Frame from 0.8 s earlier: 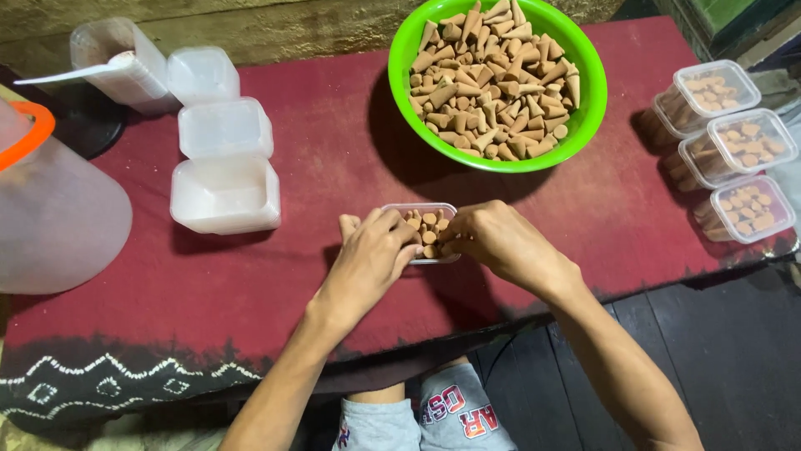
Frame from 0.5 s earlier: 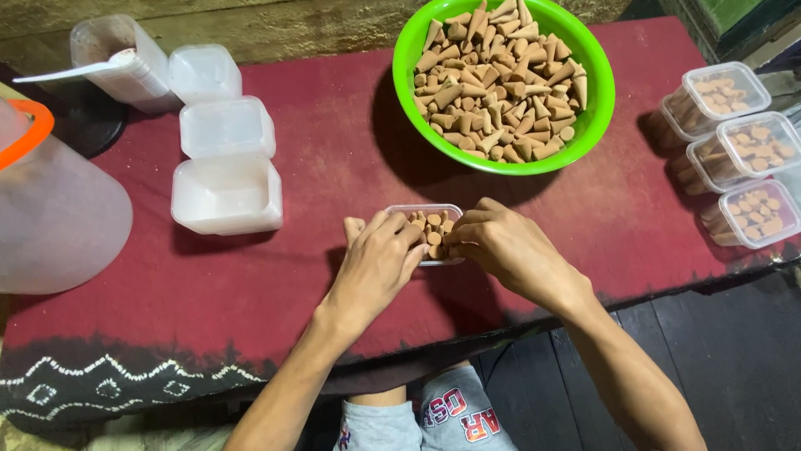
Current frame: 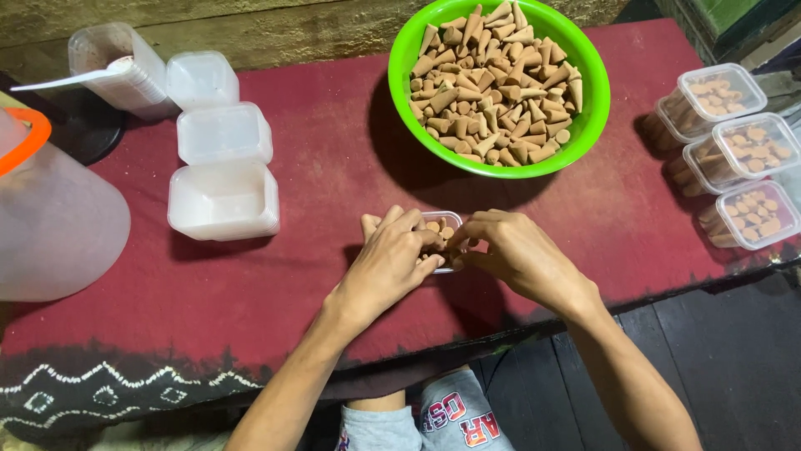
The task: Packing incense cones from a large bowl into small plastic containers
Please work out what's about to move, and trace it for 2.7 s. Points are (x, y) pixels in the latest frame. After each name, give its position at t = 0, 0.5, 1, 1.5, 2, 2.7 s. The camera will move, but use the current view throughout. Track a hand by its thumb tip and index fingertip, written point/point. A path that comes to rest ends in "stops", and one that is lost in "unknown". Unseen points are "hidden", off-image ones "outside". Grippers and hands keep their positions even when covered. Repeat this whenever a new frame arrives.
left hand: (437, 262)/(433, 257) (448, 258)/(440, 261) (443, 259)/(441, 261) (433, 248)/(437, 237) (401, 277)/(402, 266) (398, 264)/(388, 257)
right hand: (460, 258)/(459, 255) (467, 262)/(466, 259) (457, 258)/(463, 264) (457, 264)/(456, 252) (448, 269)/(448, 256) (430, 266)/(439, 246)

